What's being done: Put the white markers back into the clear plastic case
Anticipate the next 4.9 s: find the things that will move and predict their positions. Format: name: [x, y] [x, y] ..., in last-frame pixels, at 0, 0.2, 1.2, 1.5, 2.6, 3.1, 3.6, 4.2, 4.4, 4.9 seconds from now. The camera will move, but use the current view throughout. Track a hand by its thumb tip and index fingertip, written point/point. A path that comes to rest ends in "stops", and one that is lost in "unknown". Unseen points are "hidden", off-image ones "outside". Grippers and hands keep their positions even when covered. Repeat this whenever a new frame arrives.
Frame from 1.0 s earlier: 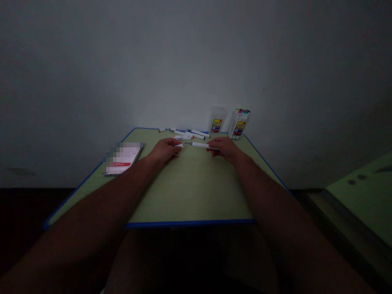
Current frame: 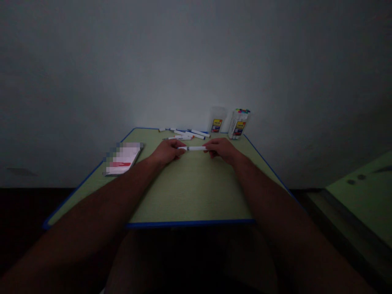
right hand: [205, 148]/[203, 147] [204, 148]/[203, 147] [205, 143]/[207, 139] [205, 144]/[206, 139] [204, 147]/[205, 144] [204, 149]/[204, 145] [206, 143]/[208, 141] [208, 140]/[209, 139] stops

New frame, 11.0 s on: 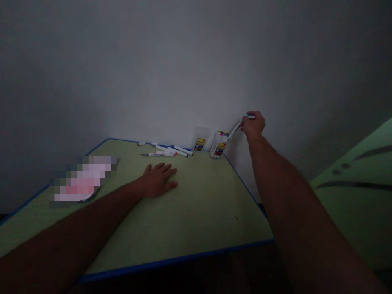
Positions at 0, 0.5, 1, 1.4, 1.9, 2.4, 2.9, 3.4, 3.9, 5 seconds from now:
white marker with pink end: [158, 154] [158, 154] [158, 154] [158, 154] [158, 154] [158, 154] [158, 154] [161, 157] [169, 156] [189, 159]

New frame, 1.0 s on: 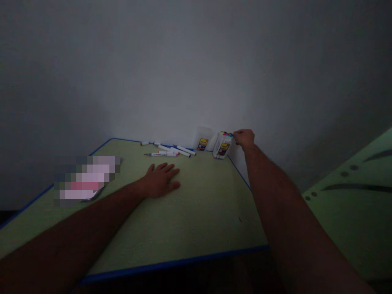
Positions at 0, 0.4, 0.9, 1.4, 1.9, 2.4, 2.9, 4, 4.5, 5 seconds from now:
white marker with pink end: [160, 154] [160, 154] [160, 154] [160, 154] [160, 154] [164, 157] [171, 156] [192, 159] stops

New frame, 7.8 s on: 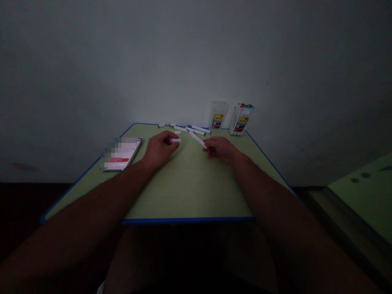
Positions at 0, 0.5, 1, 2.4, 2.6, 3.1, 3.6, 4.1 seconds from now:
white marker with pink end: [198, 140] [199, 141] [200, 139] [197, 142] [196, 143] [195, 143] [196, 144] [189, 143]
left hand: [178, 143]/[178, 139] [178, 142]/[178, 138] [174, 140]/[172, 136] [177, 146]/[177, 140] [178, 147]/[179, 141] [180, 147]/[180, 142] [185, 149]/[182, 145] [176, 146]/[176, 145]

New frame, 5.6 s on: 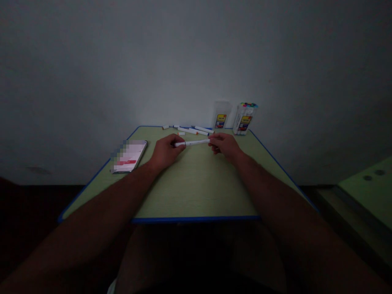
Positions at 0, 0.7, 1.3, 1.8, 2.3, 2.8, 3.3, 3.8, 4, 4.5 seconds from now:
right hand: [208, 140]/[209, 139] [211, 143]/[208, 141] [210, 143]/[209, 141] [210, 144]/[209, 143] [209, 144]/[210, 143] [210, 142]/[210, 140] [210, 141]/[213, 137] [212, 144]/[213, 137] [211, 143]/[213, 137] [213, 137]/[215, 134]

